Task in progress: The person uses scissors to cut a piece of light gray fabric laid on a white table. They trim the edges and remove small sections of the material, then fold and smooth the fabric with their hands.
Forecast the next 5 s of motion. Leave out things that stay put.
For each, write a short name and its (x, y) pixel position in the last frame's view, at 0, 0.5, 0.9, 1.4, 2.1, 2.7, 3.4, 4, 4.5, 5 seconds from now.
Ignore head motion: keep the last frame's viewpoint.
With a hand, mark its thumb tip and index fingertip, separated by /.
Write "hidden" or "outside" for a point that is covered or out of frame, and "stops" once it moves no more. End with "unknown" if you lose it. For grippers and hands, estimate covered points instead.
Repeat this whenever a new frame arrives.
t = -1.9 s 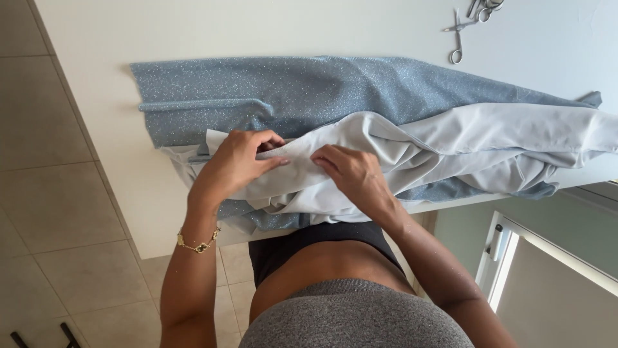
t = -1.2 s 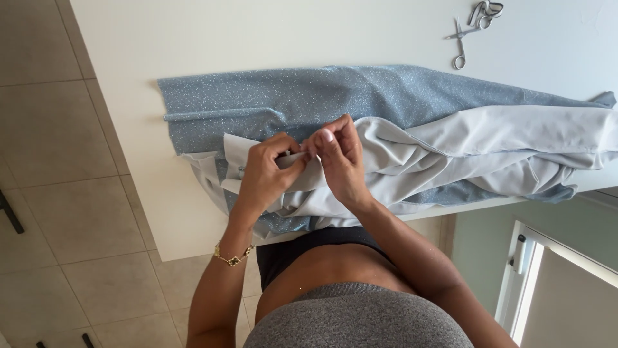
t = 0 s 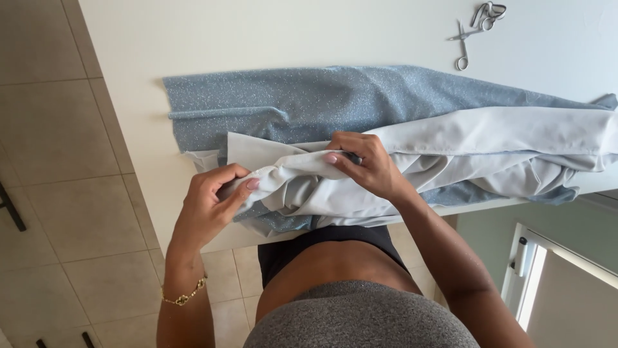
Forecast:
light gray fabric: (413, 159) (424, 163) (396, 165) (410, 168) stops
left hand: (258, 183)/(254, 195) (286, 232)/(290, 220) (313, 227)/(316, 224) (312, 227)/(320, 221) (306, 216)/(318, 219) (289, 223)/(314, 211) (315, 202)/(325, 210) (310, 201)/(322, 207) (309, 198)/(317, 210) (324, 209)/(324, 213)
right hand: (327, 154)/(324, 162) (359, 160)/(353, 173) (373, 153)/(383, 146) (316, 212)/(318, 214) (345, 203)/(340, 202) (311, 185)/(318, 191) (324, 200)/(326, 198) (324, 202)/(326, 200) (319, 213)/(324, 211) (325, 195)/(327, 197)

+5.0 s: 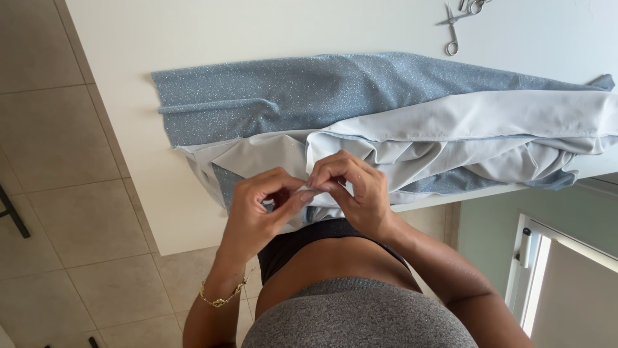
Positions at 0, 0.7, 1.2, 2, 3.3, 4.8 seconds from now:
left hand: (312, 193)/(313, 197) (308, 184)/(306, 186) (298, 183)/(299, 180) (301, 186)/(298, 175) (249, 207)/(262, 179) (276, 158)/(285, 154)
right hand: (314, 179)/(316, 181) (319, 167)/(318, 164) (320, 160)/(319, 160) (325, 141)/(323, 145) (316, 135)/(310, 130) (315, 150)/(327, 141)

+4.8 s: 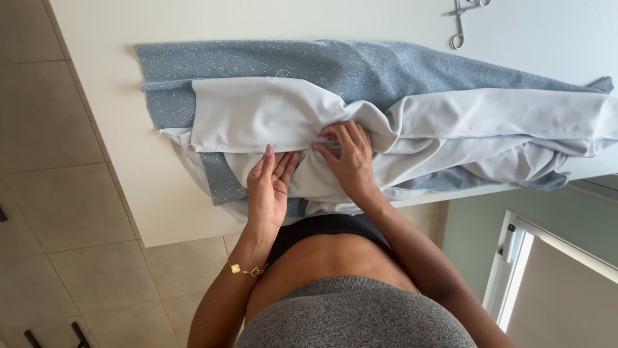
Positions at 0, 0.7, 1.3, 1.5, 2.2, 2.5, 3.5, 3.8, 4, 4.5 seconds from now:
light gray fabric: (394, 143) (386, 143) (382, 144) (383, 144) (377, 144) (378, 143) (379, 143) (380, 142) (377, 142) (374, 143)
left hand: (270, 150)/(280, 145) (260, 148)/(268, 143) (252, 149)/(251, 150) (262, 149)/(259, 151) (255, 149)/(254, 145) (260, 154)/(257, 149) (269, 146)/(256, 141) (232, 141)/(214, 130) (212, 135)/(220, 135) (211, 145)/(219, 142)
right hand: (312, 143)/(324, 133) (290, 160)/(295, 155) (272, 154)/(271, 153) (285, 142)/(284, 139) (266, 155)/(266, 153) (267, 138)/(263, 142) (270, 145)/(272, 147) (318, 127)/(318, 127) (278, 154)/(283, 138) (265, 160)/(266, 153)

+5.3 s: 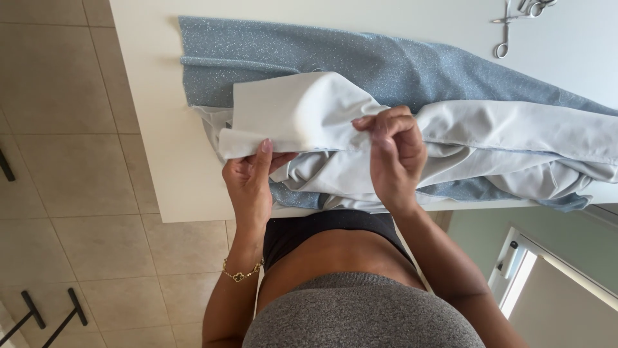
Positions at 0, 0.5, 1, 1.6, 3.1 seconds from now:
light gray fabric: (429, 145) (414, 146) (413, 145) (416, 144) (411, 137)
left hand: (264, 139)/(271, 132) (280, 160)/(293, 147) (287, 161)/(303, 148) (287, 160)/(308, 154) (250, 146)/(263, 149)
right hand: (384, 132)/(376, 137) (298, 147)/(294, 143) (321, 125)/(316, 126) (308, 135)/(306, 135) (399, 153)/(398, 149)

